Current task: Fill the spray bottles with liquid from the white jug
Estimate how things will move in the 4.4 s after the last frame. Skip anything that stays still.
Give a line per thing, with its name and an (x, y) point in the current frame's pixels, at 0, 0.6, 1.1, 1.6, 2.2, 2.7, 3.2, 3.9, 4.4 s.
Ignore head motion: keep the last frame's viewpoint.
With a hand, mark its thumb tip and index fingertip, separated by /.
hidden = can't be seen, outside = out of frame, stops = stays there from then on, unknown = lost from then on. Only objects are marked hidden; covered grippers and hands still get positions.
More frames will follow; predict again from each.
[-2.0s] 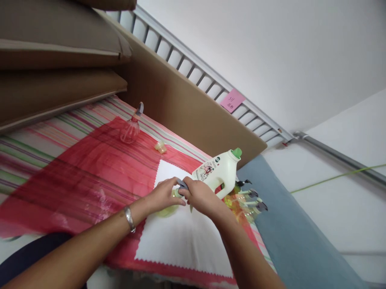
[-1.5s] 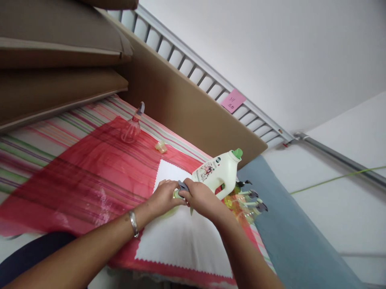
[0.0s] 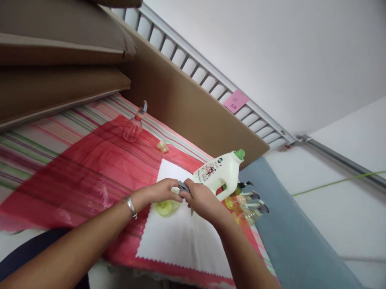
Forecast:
right hand: (183, 192)/(184, 192) (184, 192)/(184, 192) (183, 192)/(185, 192) (183, 192)/(185, 192) (183, 192)/(185, 193) (183, 192)/(184, 193) (190, 196)/(189, 183) (191, 194)/(185, 192) (191, 194)/(185, 192)

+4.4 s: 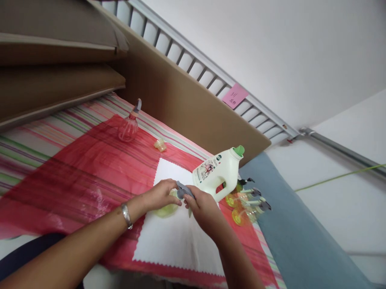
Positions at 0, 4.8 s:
yellow spray bottle with grey trigger head: (168, 206) (257, 237)

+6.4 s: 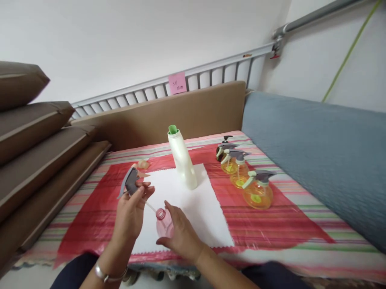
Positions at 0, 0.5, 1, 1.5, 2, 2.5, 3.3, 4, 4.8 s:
pink transparent bottle: (165, 226) (163, 230) (169, 217) (170, 214) (156, 210) (155, 214) (156, 216) stops
grey and peach spray head with tube: (130, 182) (97, 181) (132, 192) (154, 198) stops
white jug with green spout: (183, 159) (183, 159) (183, 159) (183, 159) (183, 159) (178, 166) (215, 255) (208, 227) (203, 220)
left hand: (145, 186)/(144, 184) (108, 180)/(110, 181) unknown
right hand: (159, 247)/(166, 202) (165, 250)/(161, 209) (167, 231)/(171, 196) (168, 226)/(174, 198) (188, 191)/(191, 178) (168, 164)/(174, 166) (181, 234)/(197, 229) (176, 220)/(191, 207) (169, 216)/(179, 198)

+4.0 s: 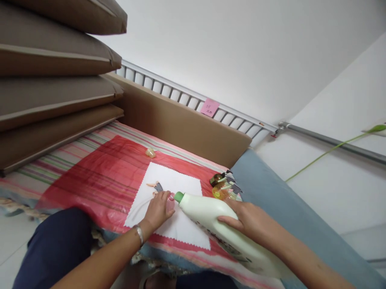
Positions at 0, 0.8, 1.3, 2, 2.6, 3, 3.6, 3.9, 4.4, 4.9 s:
white jug with green spout: (226, 228) (228, 222) (229, 220) (229, 220) (229, 220) (230, 219) (230, 218) (229, 218) (229, 216) (228, 215)
right hand: (220, 215)/(223, 211) (220, 211)/(221, 202) (218, 209)/(222, 203) (217, 208)/(223, 203) (217, 207)/(222, 201) (216, 207)/(222, 200) (216, 206)/(222, 200) (216, 206)/(222, 200) (215, 205)/(221, 198) (214, 203)/(221, 198)

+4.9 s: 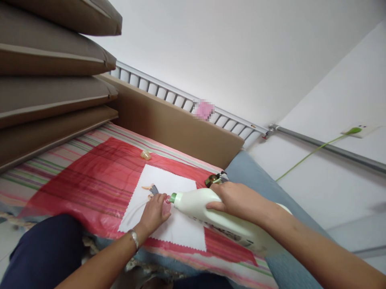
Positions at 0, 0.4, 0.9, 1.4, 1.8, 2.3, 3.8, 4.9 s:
pink transparent bottle: (166, 206) (166, 206) (166, 206) (166, 206) (166, 206) (165, 206) (163, 206) (190, 211)
white jug with green spout: (223, 215) (222, 215) (221, 213) (221, 212) (221, 211) (223, 225) (180, 163) (186, 165)
left hand: (167, 212)/(168, 197) (167, 212)/(168, 197) (167, 212)/(168, 197) (167, 212)/(168, 197) (167, 211)/(168, 198) (167, 211)/(168, 197) (164, 211)/(164, 194) (185, 207)/(182, 194)
right hand: (208, 204)/(216, 198) (208, 204)/(215, 198) (206, 203)/(214, 197) (206, 203)/(213, 196) (206, 202)/(212, 195) (210, 210)/(214, 204) (185, 175)/(189, 172) (199, 206)/(187, 202)

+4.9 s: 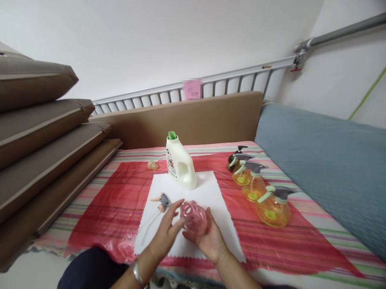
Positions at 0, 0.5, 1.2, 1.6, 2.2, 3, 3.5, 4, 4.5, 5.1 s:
pink transparent bottle: (194, 218) (197, 211) (193, 214) (191, 215) (190, 213) (189, 215) (188, 216) (187, 216) (186, 218) (188, 219)
grey and peach spray head with tube: (163, 201) (162, 198) (133, 160) (154, 169) (166, 183) (168, 187) (165, 182) (167, 180) (161, 181) (161, 184)
left hand: (183, 215)/(181, 199) (164, 205)/(163, 205) (146, 167)/(144, 163) (167, 177)/(163, 171) (177, 190)/(175, 184) (178, 195)/(174, 185) (174, 190)/(174, 184) (175, 189)/(175, 184) (171, 190)/(170, 184) (172, 191)/(171, 185)
right hand: (206, 207)/(191, 206) (210, 203)/(197, 205) (205, 206)/(192, 207) (204, 206)/(192, 207) (204, 206)/(190, 207) (202, 208)/(187, 210) (199, 219)/(185, 212) (200, 222)/(179, 227) (205, 211)/(179, 219) (206, 212)/(179, 220)

